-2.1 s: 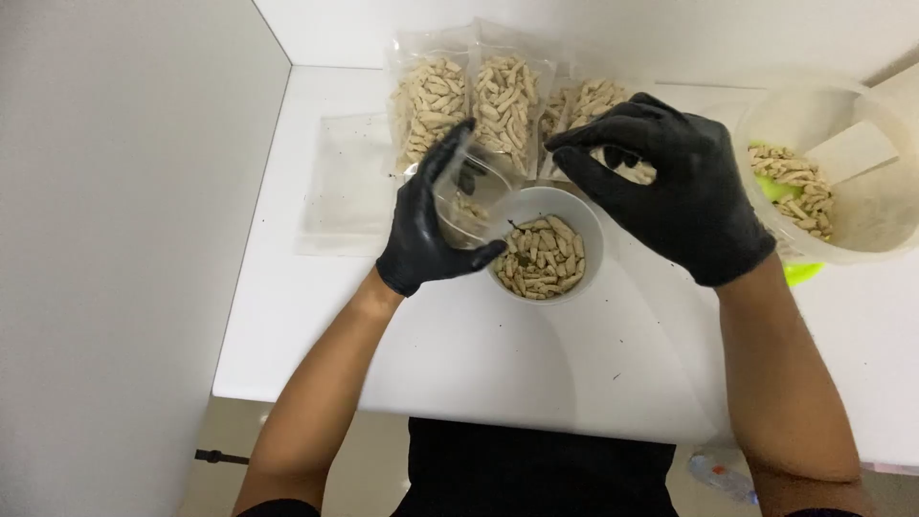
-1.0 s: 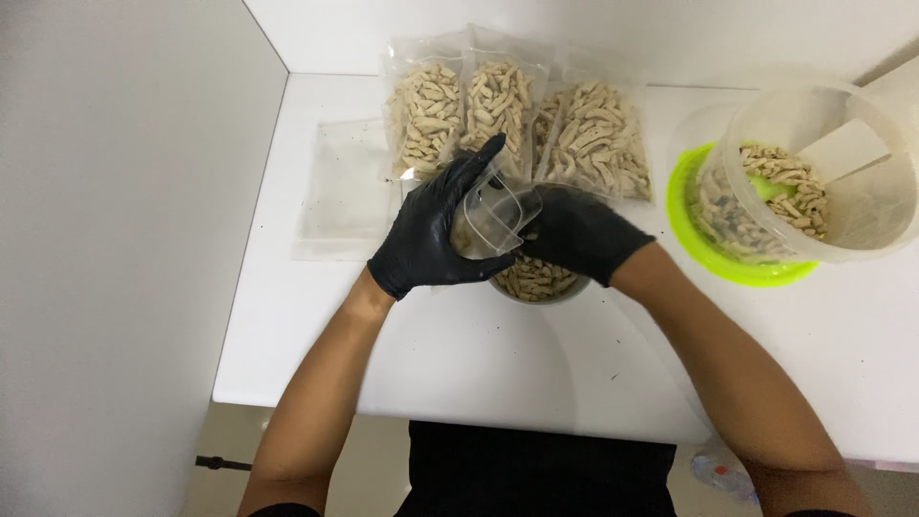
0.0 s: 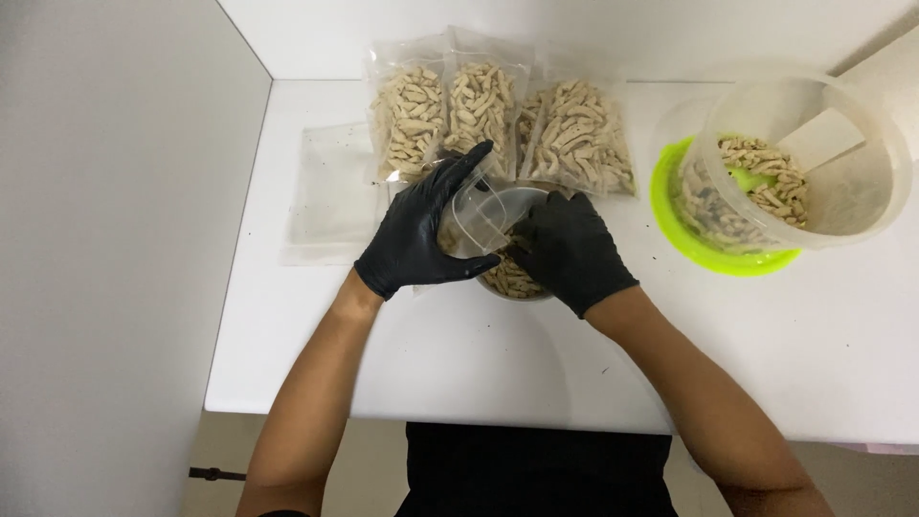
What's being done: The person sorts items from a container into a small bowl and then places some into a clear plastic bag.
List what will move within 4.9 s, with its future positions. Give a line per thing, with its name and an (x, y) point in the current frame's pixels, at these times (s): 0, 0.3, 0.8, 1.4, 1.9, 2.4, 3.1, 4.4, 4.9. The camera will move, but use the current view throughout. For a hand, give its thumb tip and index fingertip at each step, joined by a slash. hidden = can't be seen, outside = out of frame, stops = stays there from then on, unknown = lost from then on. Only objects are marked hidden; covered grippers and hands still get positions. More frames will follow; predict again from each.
right hand: (505, 246)/(521, 232) (490, 258)/(512, 235) (478, 254)/(498, 215) (498, 256)/(515, 213) (535, 196)/(534, 176) (485, 250)/(502, 210) (505, 206)/(508, 182) (540, 205)/(547, 180) (535, 194)/(533, 175)

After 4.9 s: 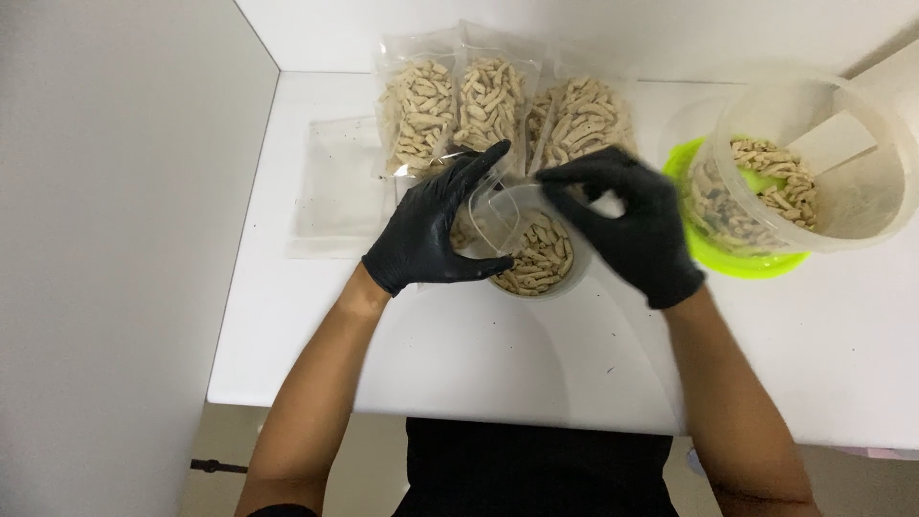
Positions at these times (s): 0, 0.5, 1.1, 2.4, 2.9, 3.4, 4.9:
right hand: (545, 190)/(543, 171) (519, 258)/(533, 245) (507, 217)/(514, 203) (492, 251)/(504, 211) (551, 186)/(564, 159) (529, 240)/(531, 228) (507, 257)/(517, 227)

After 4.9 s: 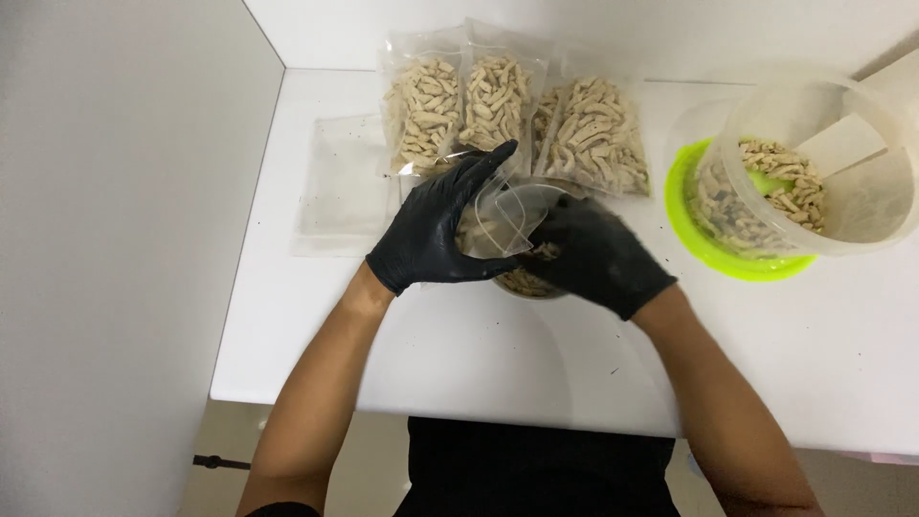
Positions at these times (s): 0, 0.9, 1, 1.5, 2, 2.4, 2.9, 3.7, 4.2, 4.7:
right hand: (512, 257)/(522, 227) (556, 215)/(562, 195) (569, 182)/(582, 164) (556, 231)/(558, 221) (505, 265)/(518, 241) (558, 193)/(572, 169) (551, 208)/(550, 198) (610, 174)/(601, 168) (566, 185)/(565, 167) (472, 249)/(485, 211)

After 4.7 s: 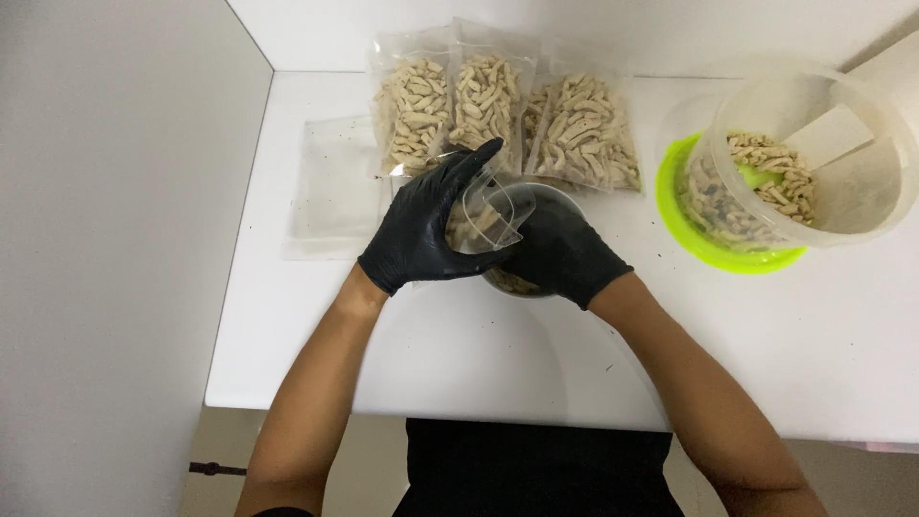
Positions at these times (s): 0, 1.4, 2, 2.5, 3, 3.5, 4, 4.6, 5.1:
right hand: (465, 249)/(478, 210) (533, 241)/(533, 227) (518, 207)/(531, 186) (545, 216)/(549, 206) (497, 254)/(517, 224) (544, 199)/(554, 180) (549, 191)/(547, 176) (516, 240)/(528, 218) (525, 223)/(531, 196)

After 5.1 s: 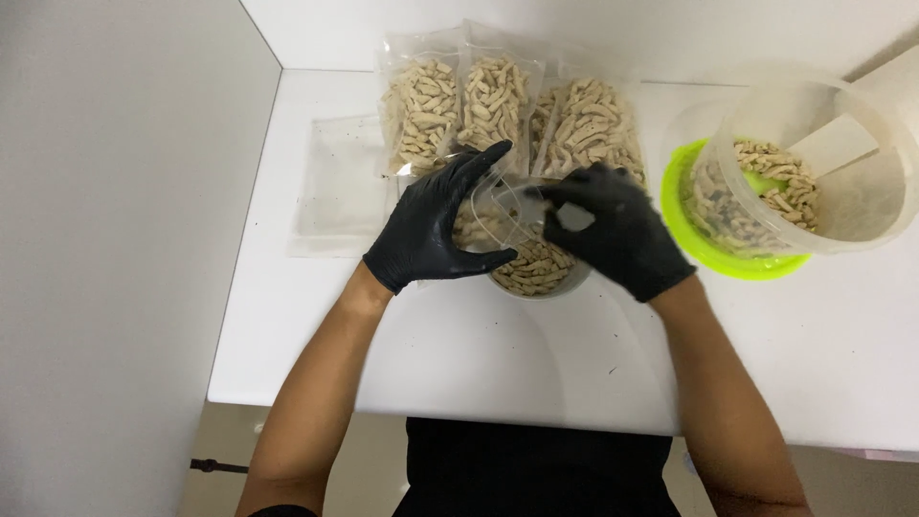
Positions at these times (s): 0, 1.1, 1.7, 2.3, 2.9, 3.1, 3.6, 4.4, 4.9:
long curved beige snack stick: hidden hidden (578, 161) (496, 209) (506, 214) (500, 211) hidden hidden hidden
left hand: (512, 264)/(505, 146) (512, 257)/(503, 145) (517, 260)/(507, 146) (514, 249)/(505, 136) (526, 250)/(526, 138) (523, 249)/(513, 137) (528, 262)/(517, 146) stops
right hand: (531, 224)/(538, 197) (517, 232)/(530, 207) (570, 156)/(594, 152) (546, 249)/(546, 233) (537, 245)/(540, 231) (570, 196)/(574, 168) (562, 173)/(570, 158) (550, 232)/(547, 220) (530, 223)/(519, 202)

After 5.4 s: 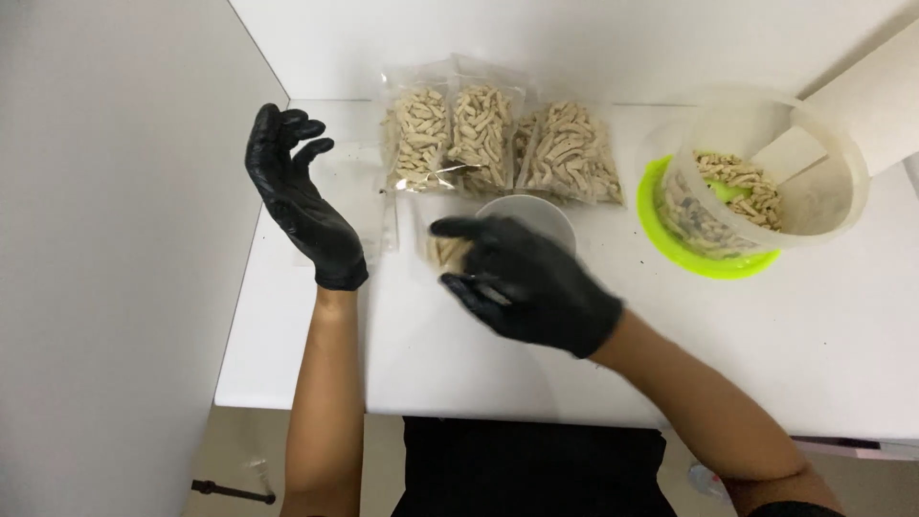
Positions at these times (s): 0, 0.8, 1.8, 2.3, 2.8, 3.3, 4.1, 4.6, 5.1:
clear plastic zip bag of snack sticks: (451, 250) (469, 178) (465, 168) (491, 194) (480, 210) (480, 211) (480, 220) stops
left hand: (272, 203)/(271, 113) (487, 242)/(436, 136) (489, 229)/(440, 138) (508, 240)/(484, 144) (512, 249)/(484, 158) (509, 244)/(480, 154) (500, 260)/(482, 161) (502, 275)/(490, 165) (508, 254)/(491, 162)
right hand: (443, 282)/(468, 279) (500, 180)/(511, 183) (556, 166)/(556, 155) (521, 264)/(528, 235) (510, 267)/(510, 249) (507, 271)/(518, 249) (533, 188)/(532, 170) (507, 263)/(517, 230) (516, 259)/(494, 234)

